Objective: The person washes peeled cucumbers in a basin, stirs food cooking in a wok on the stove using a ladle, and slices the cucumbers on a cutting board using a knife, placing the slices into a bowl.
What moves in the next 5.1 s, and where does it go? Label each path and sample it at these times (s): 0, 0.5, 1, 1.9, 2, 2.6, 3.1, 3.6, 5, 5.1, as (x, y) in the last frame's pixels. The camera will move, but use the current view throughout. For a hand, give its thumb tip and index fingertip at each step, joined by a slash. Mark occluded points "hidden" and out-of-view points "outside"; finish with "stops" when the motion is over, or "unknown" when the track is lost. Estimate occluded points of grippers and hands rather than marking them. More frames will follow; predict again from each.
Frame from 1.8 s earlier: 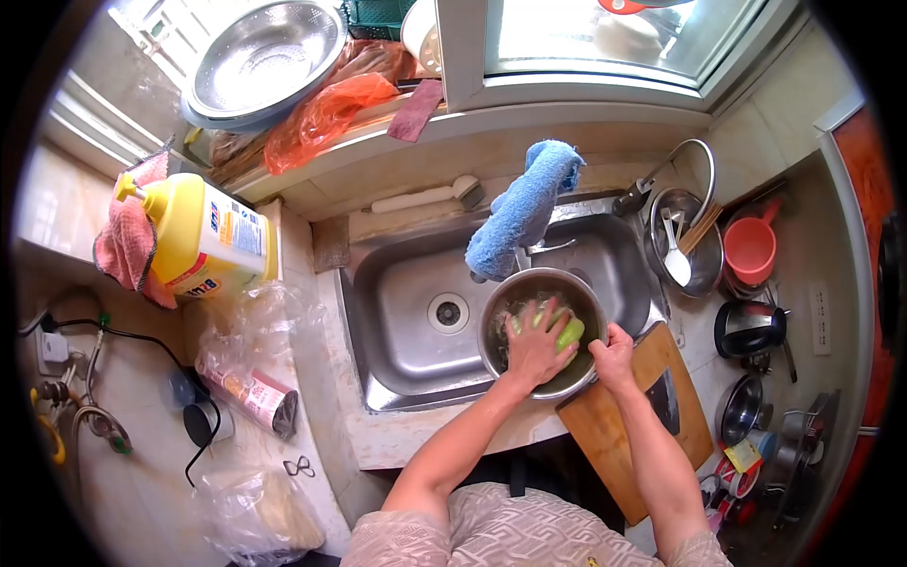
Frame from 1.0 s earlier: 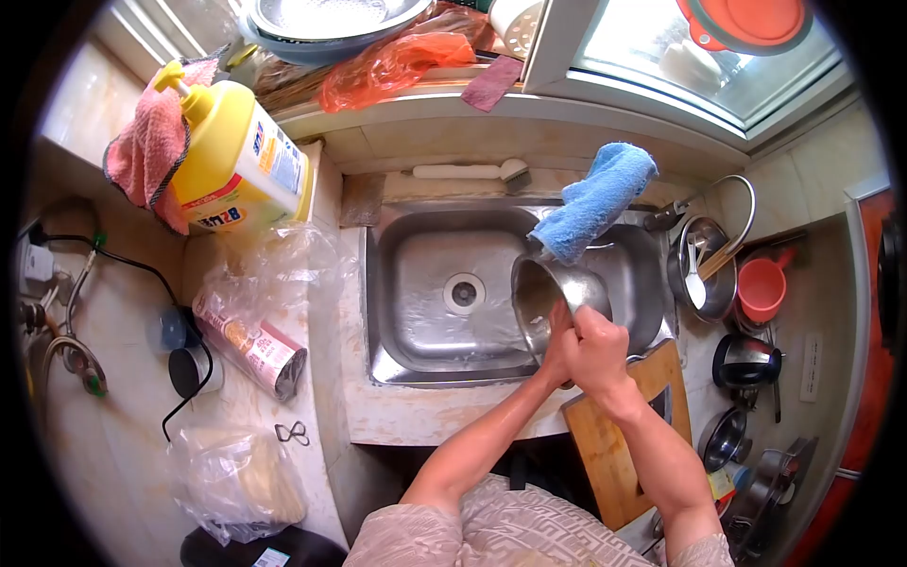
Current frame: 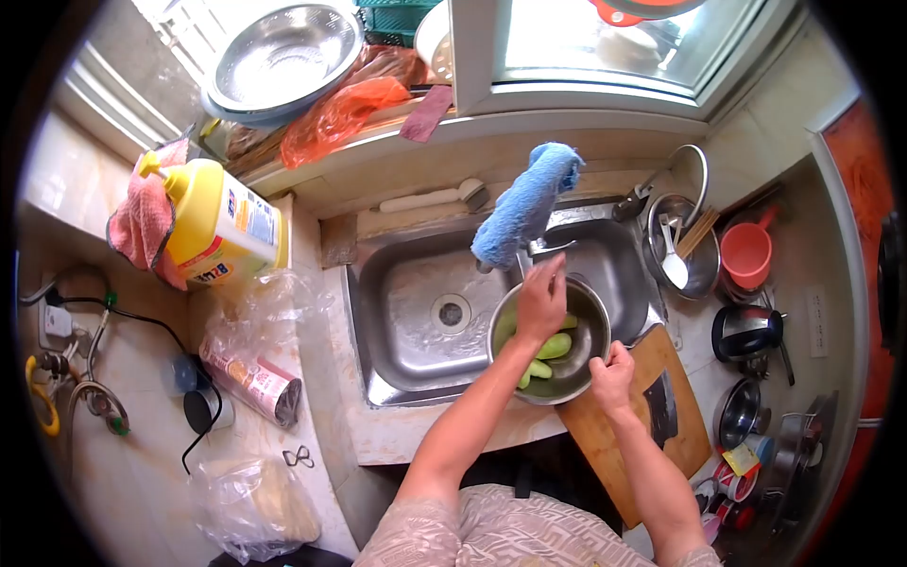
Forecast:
steel basin with cucumbers: (550, 340) (543, 336) (474, 327) (474, 308) (473, 312) (472, 329) (478, 336) (502, 329) (468, 337) (470, 338)
left hand: (565, 277)/(562, 257) (503, 259)/(510, 262) (512, 334)/(487, 294) (477, 255)/(482, 263) (495, 256)/(495, 263) (487, 335)/(489, 299) (559, 277)/(553, 259) (543, 277)/(533, 263) (520, 373)/(483, 339) (517, 374)/(480, 340)
right hand: (598, 358)/(607, 366) (585, 360)/(582, 355) (525, 350)/(519, 342) (524, 329)/(520, 327) (524, 332)/(520, 330) (525, 337)/(521, 337) (531, 345)/(528, 342) (552, 347)/(546, 342) (424, 369)/(434, 367) (428, 371)/(438, 369)

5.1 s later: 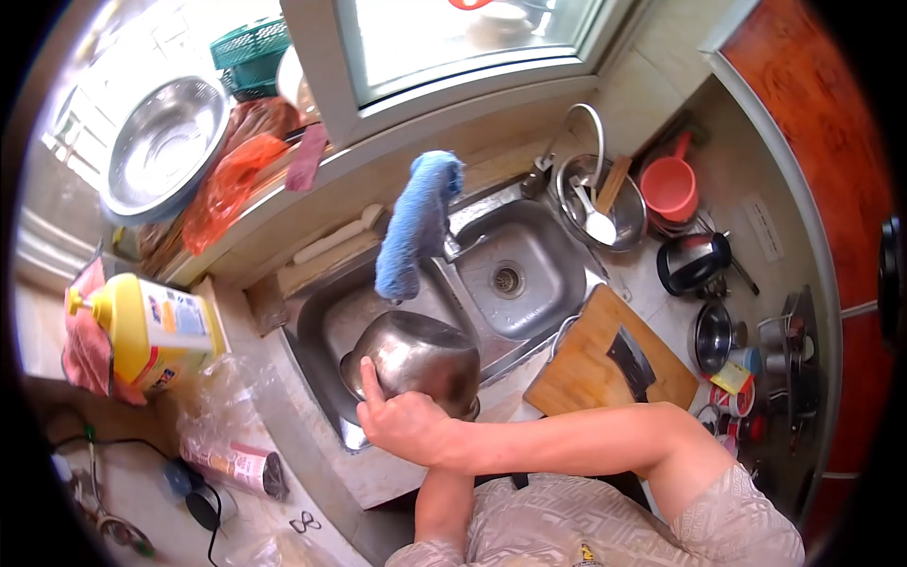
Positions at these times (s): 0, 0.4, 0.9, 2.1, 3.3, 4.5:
steel basin with cucumbers: (414, 363) (504, 311) (521, 274) (529, 281) stops
peeled cucumber piece: hidden hidden (541, 287) (548, 292) (634, 386) (633, 388)
cleaver with dark handle: (631, 363) (631, 363) (631, 363) (621, 370) (634, 387) (617, 409)
left hand: (473, 380)/(426, 359) (550, 331)/(527, 278) (479, 321)/(477, 313) (550, 299)/(544, 291) (621, 396)/(634, 379) (617, 405)/(626, 396)
right hand: (380, 411)/(388, 405) (552, 308)/(555, 308) (554, 288)/(561, 295) (637, 421)/(655, 403) (650, 425)/(658, 406) (643, 448)/(646, 432)

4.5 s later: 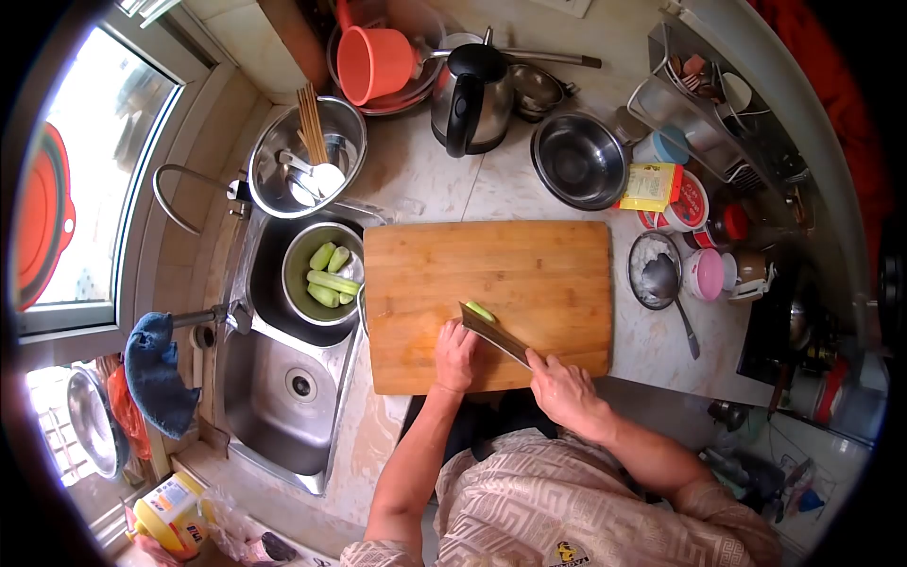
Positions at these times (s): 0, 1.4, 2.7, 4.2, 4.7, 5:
peeled cucumber piece: (478, 313) (477, 317) (474, 326) (495, 298) (513, 308) (513, 308)
cleaver with dark handle: (495, 335) (501, 329) (499, 339) (585, 298) (550, 277) (551, 284)
left hand: (477, 341)/(480, 325) (475, 343)/(478, 328) (478, 344)/(477, 333) (489, 308)/(469, 286) (529, 311)/(527, 288) (452, 302)/(433, 280)
right hand: (536, 379)/(534, 352) (535, 366)/(531, 344) (543, 374)/(537, 360) (610, 343)/(619, 313) (577, 331)/(581, 307) (615, 407)/(632, 392)

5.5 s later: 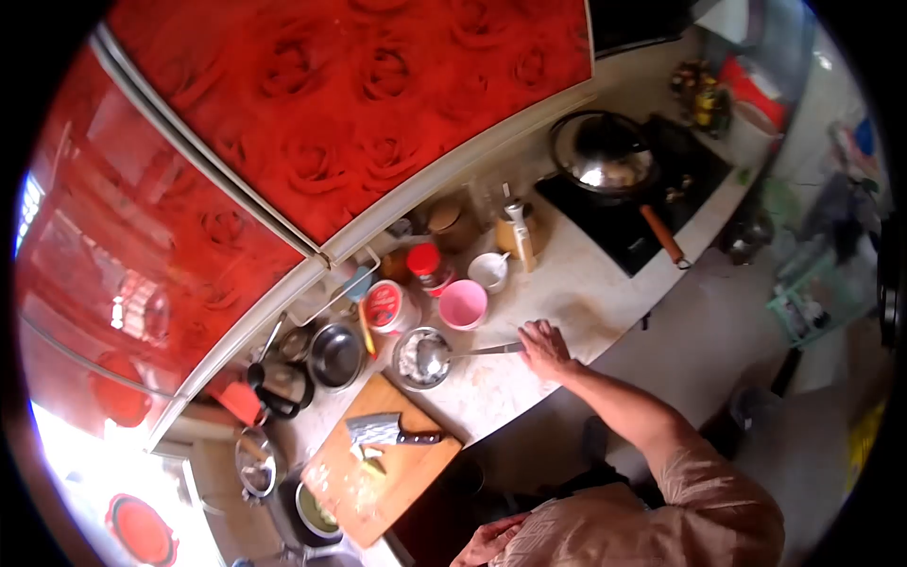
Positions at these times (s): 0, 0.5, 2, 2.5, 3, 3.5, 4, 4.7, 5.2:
long steel spatula ladle: (469, 352) (471, 359) (716, 169) (678, 151) (645, 117) (649, 160) (633, 150) (654, 160) (649, 144)
steel wok lid with black handle: (602, 152) (602, 152) (612, 142) (556, 218) (547, 248) (545, 253) (544, 257) (545, 250) (554, 247)
left hand: (521, 527)/(528, 514) (469, 513)/(476, 510) (617, 129)/(598, 128) (576, 230)/(560, 224) (561, 269)/(545, 267) (559, 275)/(541, 274) (556, 280)/(537, 277) (556, 273)/(537, 269) (567, 271)/(549, 265)
right hand: (520, 354)/(521, 333) (530, 374)/(530, 365) (749, 194)/(738, 206) (718, 160)/(713, 152) (672, 122)/(676, 126) (655, 152)/(659, 161) (655, 152)/(662, 157) (692, 165)/(684, 159) (687, 151)/(670, 140)

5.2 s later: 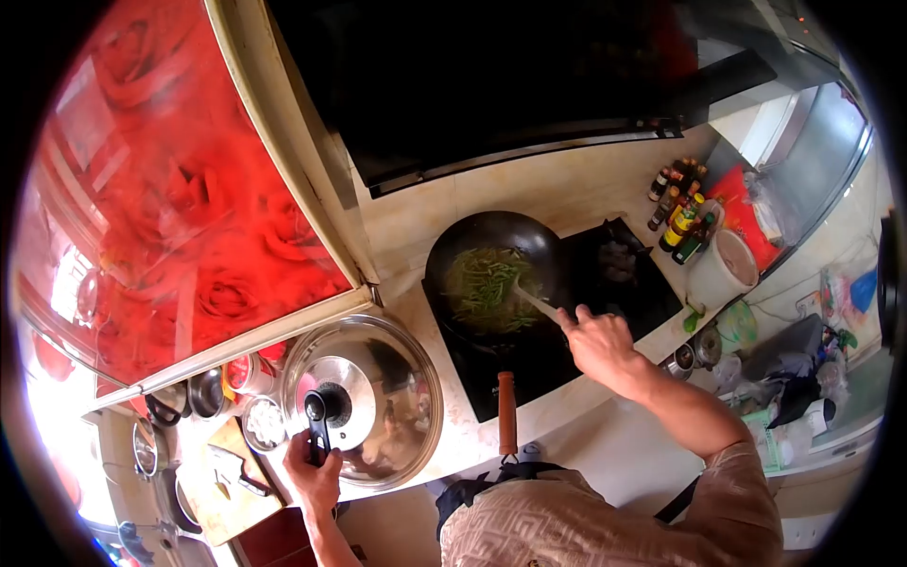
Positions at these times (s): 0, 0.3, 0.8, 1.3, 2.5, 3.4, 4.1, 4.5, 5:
long steel spatula ladle: (539, 303) (506, 312) (555, 312) (533, 277) (596, 301) (667, 282) (690, 323) (696, 338) (691, 373)
steel wok lid with black handle: (360, 401) (362, 403) (362, 402) (364, 402) (477, 310) (513, 283) (485, 279) (490, 284) (490, 284)
left hand: (335, 451)/(322, 437) (338, 453)/(325, 440) (335, 454)/(323, 441) (341, 453)/(329, 440) (449, 330)/(440, 318) (506, 283)/(493, 268) (464, 274)/(457, 265) (508, 266)/(501, 250) (579, 340)/(575, 328)
right hand: (581, 336)/(566, 310) (556, 334)/(531, 314) (603, 336)/(585, 312) (571, 294)/(566, 280) (596, 330)/(597, 317) (662, 335)/(656, 342) (672, 368)/(661, 368) (681, 389)/(668, 378) (683, 428)/(669, 420)

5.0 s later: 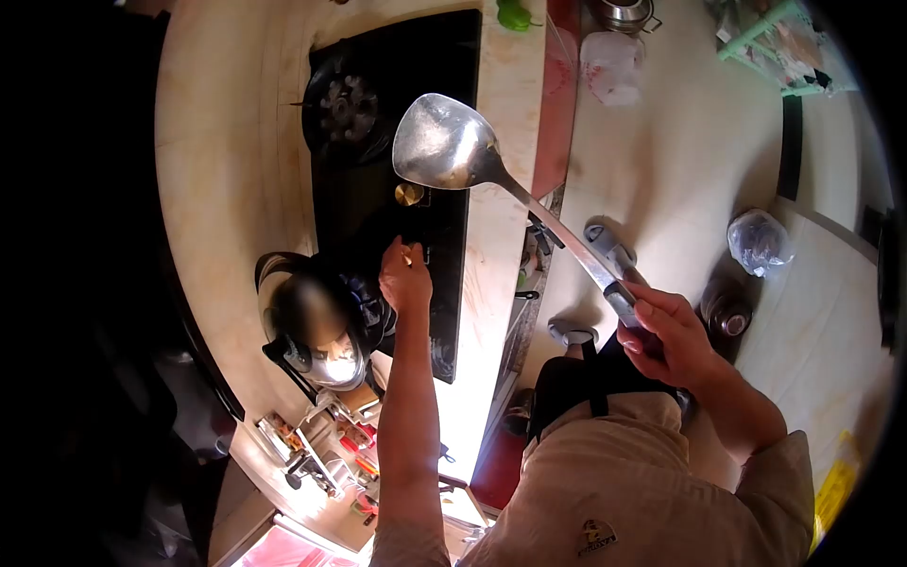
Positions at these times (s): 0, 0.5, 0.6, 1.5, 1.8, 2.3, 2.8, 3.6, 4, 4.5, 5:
long steel spatula ladle: (539, 211) (507, 216) (496, 218) (425, 496) (417, 509) (415, 463) (420, 456) stops
green pepper: (514, 16) (514, 16) (514, 16) (514, 16) (514, 16) (514, 16) (514, 16) (514, 16) outside outside (549, 260)
left hand: (417, 246)/(401, 239) (434, 272)/(396, 257) (448, 294)/(413, 278) (523, 471)/(525, 466) (533, 475)/(535, 471) (580, 475)/(584, 471) (556, 479)/(562, 474) (505, 401)/(502, 387) (535, 364)/(533, 357) (588, 431)/(588, 429) (538, 463)/(548, 437)
right hand: (633, 302)/(602, 286) (617, 312)/(586, 293) (612, 318)/(581, 300) (455, 507)/(462, 505) (441, 521)/(446, 515) (436, 458)/(421, 458) (436, 450)/(420, 449) (635, 286)/(643, 279) (503, 25)/outside (503, 3)/outside (566, 277)/(551, 255)

